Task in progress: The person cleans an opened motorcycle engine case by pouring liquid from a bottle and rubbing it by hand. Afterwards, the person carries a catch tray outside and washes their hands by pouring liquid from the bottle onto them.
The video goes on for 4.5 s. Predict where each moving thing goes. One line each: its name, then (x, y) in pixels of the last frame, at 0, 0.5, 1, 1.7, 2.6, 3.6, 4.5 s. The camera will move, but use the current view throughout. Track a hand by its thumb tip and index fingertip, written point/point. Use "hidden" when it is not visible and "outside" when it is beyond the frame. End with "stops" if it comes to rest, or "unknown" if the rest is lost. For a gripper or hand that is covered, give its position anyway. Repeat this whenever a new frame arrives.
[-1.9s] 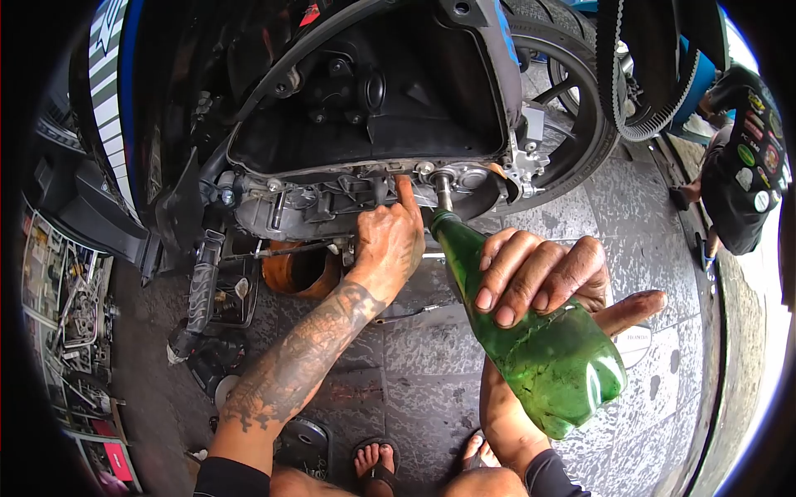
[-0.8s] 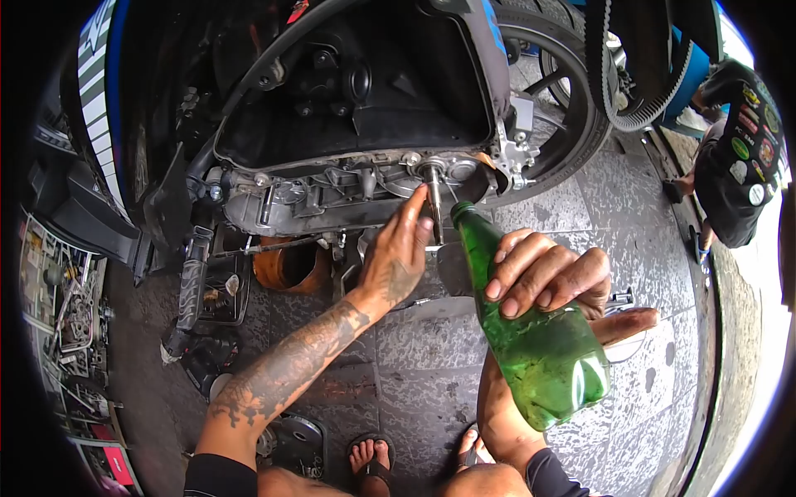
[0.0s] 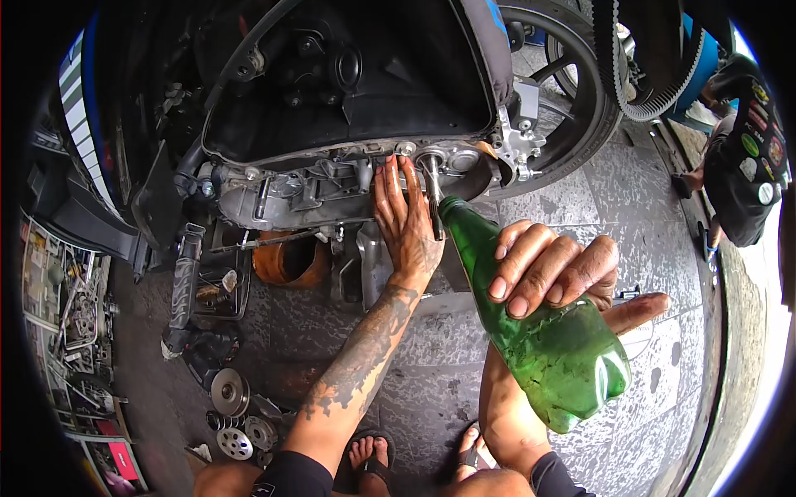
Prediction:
green plastic bottle: (542, 321) (522, 312) (550, 334) (544, 354) (562, 346) (523, 302) (375, 343)
left hand: (426, 206)/(405, 160) (439, 223)/(420, 168) (449, 232)/(434, 190) (481, 233)/(469, 187) (445, 232)/(442, 196) (423, 250)/(414, 219) (313, 238)/(285, 217)
right hand: (645, 301)/(558, 304) (647, 294)/(540, 290) (678, 315)/(573, 313) (678, 365)/(574, 335) (692, 347)/(594, 316) (642, 267)/(536, 256) (553, 252)/(326, 320)

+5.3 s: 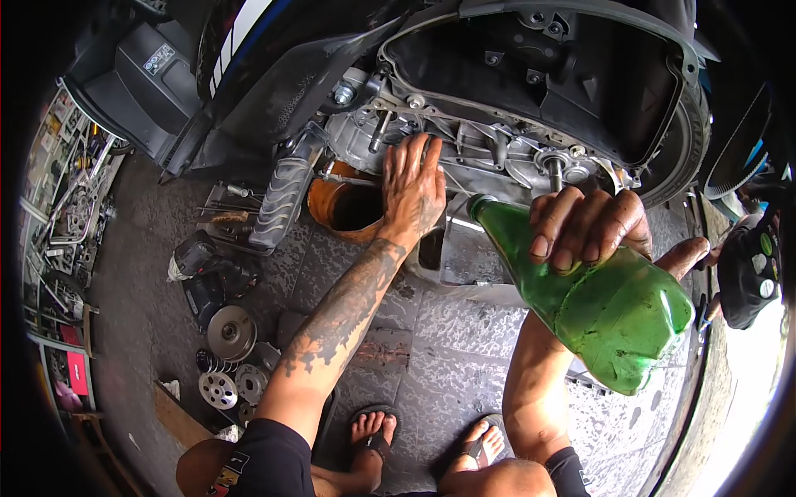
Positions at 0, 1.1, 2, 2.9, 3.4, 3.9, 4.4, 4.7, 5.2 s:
green plastic bottle: (587, 292) (574, 296) (544, 310) (512, 309) (528, 297) (550, 295) (582, 326) (562, 322) (560, 271)
left hand: (438, 168)/(438, 137) (427, 167)/(419, 135) (424, 187)/(423, 152) (387, 181)/(374, 141) (390, 183)/(379, 142) (421, 190)/(402, 150) (478, 224)/(475, 182) (405, 186)/(394, 146) (411, 180)/(405, 145)
right hand: (700, 256)/(597, 263) (704, 266)/(596, 255) (664, 280)/(560, 292) (658, 304)/(545, 303) (655, 287)/(550, 283) (657, 271)/(566, 266) (691, 300)/(604, 316) (685, 287)/(589, 312) (691, 243)/(585, 222)

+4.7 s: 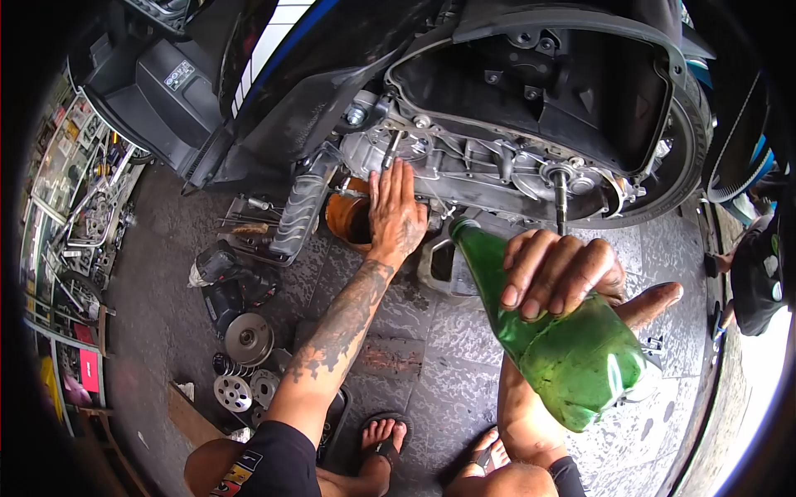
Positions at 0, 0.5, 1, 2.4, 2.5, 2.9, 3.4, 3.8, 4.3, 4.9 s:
green plastic bottle: (551, 326) (548, 276) (523, 252) (588, 326) (597, 331) (625, 355) (628, 338) (623, 321) (604, 307) (599, 310)
left hand: (417, 201)/(406, 163) (423, 195)/(416, 162) (416, 193)/(405, 153) (470, 230)/(468, 188) (496, 234)/(495, 193) (537, 259)/(555, 229) (539, 249)/(553, 214) (540, 245)/(547, 204) (522, 242)/(534, 209) (535, 287)/(527, 278)
right hand: (677, 291)/(575, 315) (680, 246)/(563, 230) (647, 201)/(540, 220) (680, 301)/(606, 308) (688, 312)/(618, 316) (700, 350)/(644, 343) (690, 334)/(649, 323) (684, 321)/(638, 296) (665, 298)/(617, 284) (657, 313)/(621, 285)

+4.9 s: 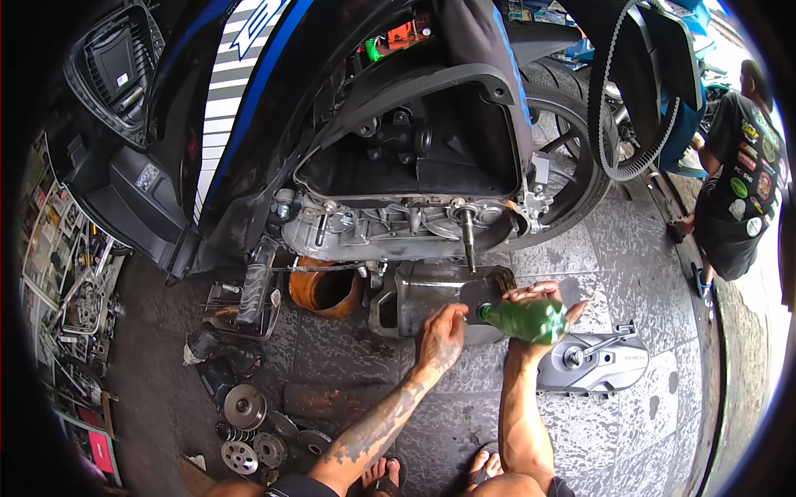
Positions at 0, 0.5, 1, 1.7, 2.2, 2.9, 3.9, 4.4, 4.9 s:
green plastic bottle: (526, 319) (493, 387) (483, 363) (509, 361) (517, 351) (495, 370) (523, 386) stops
gray cut-open jerrycan catch tray: (442, 302) (442, 302) (442, 302) (442, 302) (442, 302) (446, 305) (465, 307) (468, 309) (473, 308)
left hand: (469, 315)/(463, 308) (481, 340)/(493, 347) (492, 358)/(482, 337) (475, 274)/(473, 245) (363, 303)/(354, 305) (387, 321)/(384, 318) (408, 343)/(408, 344) stops
right hand: (591, 304)/(540, 292) (547, 394)/(508, 370) (474, 389)/(496, 350) (486, 382)/(510, 355) (489, 373)/(516, 343) (475, 392)/(498, 365) (498, 403)/(525, 373) (496, 406)/(521, 379) (492, 405)/(517, 380)

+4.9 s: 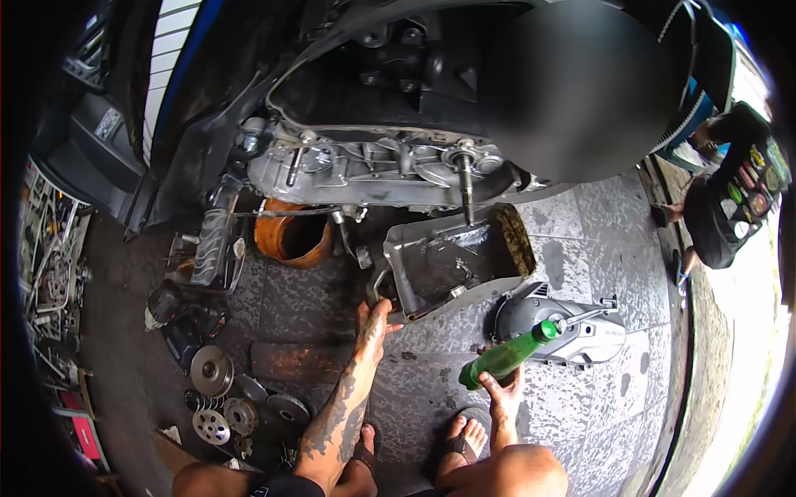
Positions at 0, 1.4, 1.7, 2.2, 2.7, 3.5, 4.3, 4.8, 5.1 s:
green plastic bottle: (506, 355) (507, 342) (514, 315) (437, 372) (402, 381) (411, 386) stops
paintbrush: (459, 291) (459, 291) (459, 291) (459, 291) (459, 291) hidden (555, 248) (527, 238) (522, 236)
left hand: (389, 300)/(385, 298) (422, 352)/(401, 351) (339, 400)/(316, 402) (380, 407)/(372, 399) (412, 396)/(409, 367) (421, 409)/(422, 376) (410, 425)/(400, 372) (378, 413)/(374, 367) (370, 410)/(376, 367)
right hand: (479, 374)/(504, 347) (477, 362)/(504, 327) (482, 334)/(513, 297) (423, 392)/(438, 361) (434, 383)/(439, 346) (447, 306)/(441, 302) (570, 235)/(562, 237) (532, 232)/(528, 233) (533, 234)/(530, 232)

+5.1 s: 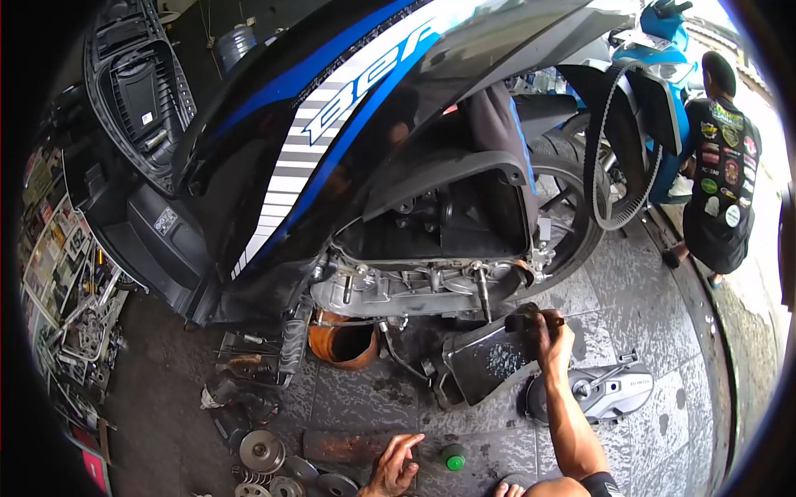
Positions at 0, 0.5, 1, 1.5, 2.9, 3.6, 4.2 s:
green plastic bottle: (454, 457) (454, 457) (454, 457) (454, 457) (435, 454) outside hidden
gray cut-open jerrycan catch tray: (488, 357) (488, 357) (488, 357) (488, 357) (496, 383) (571, 456) hidden
left hand: (418, 466)/(422, 437) (415, 457)/(420, 434) (414, 456)/(423, 437) (441, 465)/(438, 434) (447, 466)/(442, 449) outside unknown
right hand: (541, 318)/(540, 317) (532, 332)/(535, 329) (532, 330)/(536, 327) (540, 325)/(546, 317) (556, 353)/(559, 357) (653, 493)/(646, 492) unknown

